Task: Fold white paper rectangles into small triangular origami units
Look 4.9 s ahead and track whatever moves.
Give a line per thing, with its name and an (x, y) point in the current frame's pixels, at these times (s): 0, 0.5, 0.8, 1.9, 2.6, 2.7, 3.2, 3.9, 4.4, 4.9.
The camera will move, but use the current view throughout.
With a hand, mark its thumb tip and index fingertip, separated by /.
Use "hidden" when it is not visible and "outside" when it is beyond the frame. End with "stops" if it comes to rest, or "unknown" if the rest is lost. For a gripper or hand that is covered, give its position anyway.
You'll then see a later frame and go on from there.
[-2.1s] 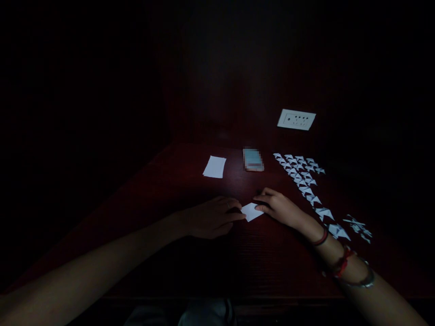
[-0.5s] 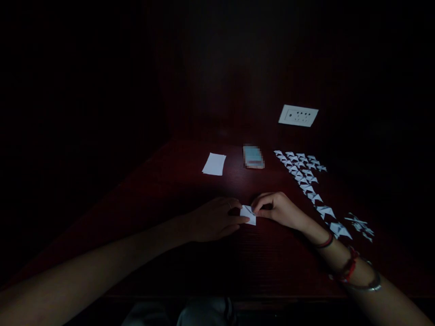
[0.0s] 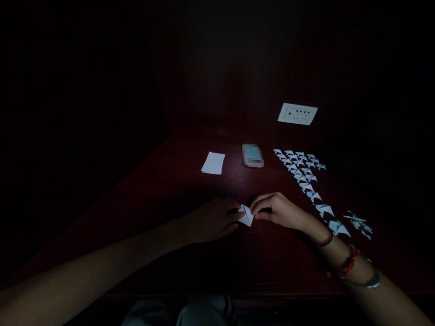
folded white paper: (246, 216) (246, 217) (246, 218) (247, 217) (246, 216) (246, 217) (247, 211) (247, 212) (252, 213) (259, 195)
left hand: (237, 227)/(247, 216) (237, 232)/(247, 214) (236, 233)/(248, 215) (238, 228)/(248, 217) (241, 224)/(246, 216) (241, 224)/(245, 216) (241, 220)/(242, 211) (244, 219)/(245, 206) (247, 215)/(245, 205) (256, 189)/(258, 190)
right hand: (257, 217)/(253, 220) (259, 218)/(255, 225) (257, 220)/(254, 222) (254, 221)/(245, 213) (262, 222)/(253, 220) (265, 221)/(257, 223) (260, 212)/(251, 202) (251, 208)/(249, 206) (257, 202)/(253, 205) (265, 189)/(261, 190)

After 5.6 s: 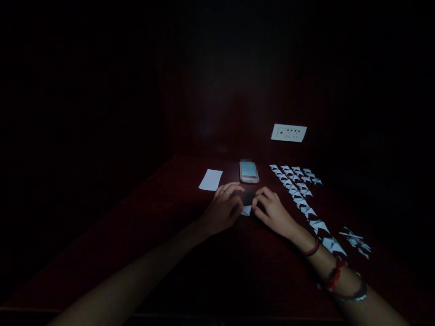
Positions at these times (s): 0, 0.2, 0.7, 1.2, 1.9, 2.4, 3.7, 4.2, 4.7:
left hand: (241, 207)/(244, 208) (242, 207)/(243, 209) (241, 208)/(243, 208) (236, 204)/(238, 205) (235, 205)/(237, 208) (237, 209)/(238, 209) (240, 213)/(241, 215) (231, 208)/(233, 210) (238, 209)/(239, 212)
right hand: (256, 207)/(253, 207) (256, 207)/(253, 207) (253, 210)/(250, 210) (255, 208)/(252, 206) (255, 210)/(251, 211) (255, 209)/(252, 211) (252, 215)/(249, 216) (258, 210)/(256, 212) (253, 211)/(251, 211)

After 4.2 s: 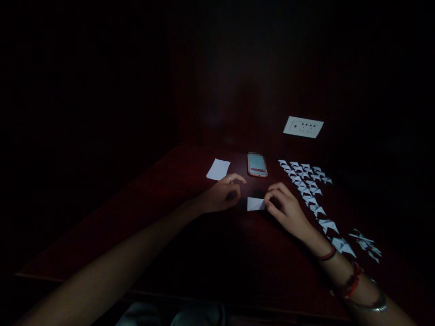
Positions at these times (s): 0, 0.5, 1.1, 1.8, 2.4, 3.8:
folded white paper: (256, 204) (250, 203) (251, 210) (252, 206) (254, 209) (253, 218)
left hand: (240, 198)/(241, 200) (247, 200)/(247, 202) (250, 205)/(251, 208) (248, 202)/(251, 204) (251, 206)/(252, 208) (246, 217)/(244, 205)
right hand: (268, 203)/(266, 205) (263, 203)/(260, 203) (260, 207)/(257, 209) (262, 203)/(259, 205) (262, 205)/(259, 207) (259, 217)/(256, 214)

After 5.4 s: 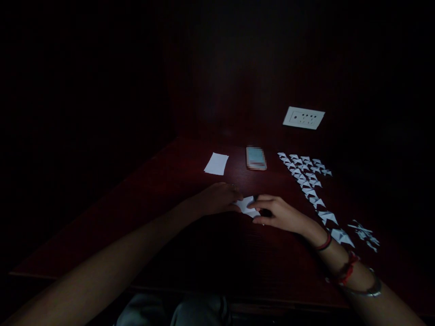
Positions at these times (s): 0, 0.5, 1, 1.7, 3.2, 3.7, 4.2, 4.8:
folded white paper: (247, 206) (242, 199) (248, 204) (246, 199) (251, 200) (254, 198) (253, 199) (252, 202)
left hand: (243, 211)/(244, 202) (235, 192)/(243, 182) (243, 193)/(254, 187) (243, 207)/(243, 197) (241, 198)/(239, 182) (249, 197)/(247, 181) (247, 202)/(250, 182) (248, 203)/(254, 182)
right hand: (255, 221)/(248, 211) (263, 210)/(253, 207) (258, 211)/(252, 197) (259, 216)/(247, 216) (266, 212)/(257, 196) (262, 205)/(259, 188) (260, 205)/(257, 188) (261, 200)/(258, 180)

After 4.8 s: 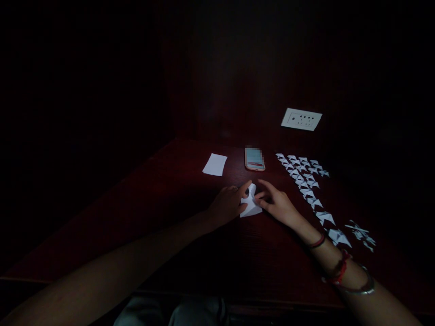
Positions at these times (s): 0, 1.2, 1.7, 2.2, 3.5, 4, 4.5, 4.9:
left hand: (247, 204)/(253, 183) (250, 208)/(258, 193) (250, 204)/(255, 192) (249, 202)/(254, 194) (247, 198)/(253, 199) (247, 198)/(248, 201) (247, 197)/(248, 195) (248, 201)/(246, 194)
right hand: (259, 201)/(257, 181) (261, 191)/(255, 187) (261, 197)/(255, 193) (261, 201)/(252, 197) (260, 200)/(255, 201) (256, 200)/(255, 195) (255, 199)/(252, 197) (256, 195)/(253, 196)

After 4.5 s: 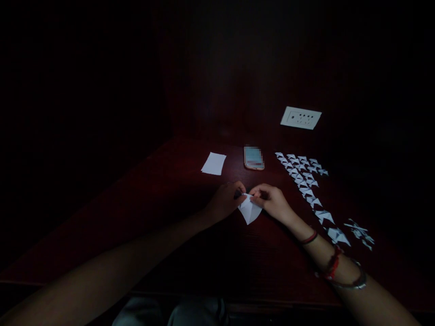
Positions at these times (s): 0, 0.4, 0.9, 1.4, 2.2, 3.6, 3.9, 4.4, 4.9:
left hand: (245, 196)/(246, 194) (246, 199)/(244, 193) (247, 194)/(247, 192) (247, 195)/(248, 197) (245, 199)/(246, 203) stops
right hand: (253, 198)/(250, 196) (254, 194)/(251, 195) (255, 193)/(251, 194) (252, 196)/(249, 194) (254, 193)/(253, 199) (252, 201)/(254, 205) (252, 203)/(252, 207) (254, 201)/(253, 205) (256, 198)/(251, 200)

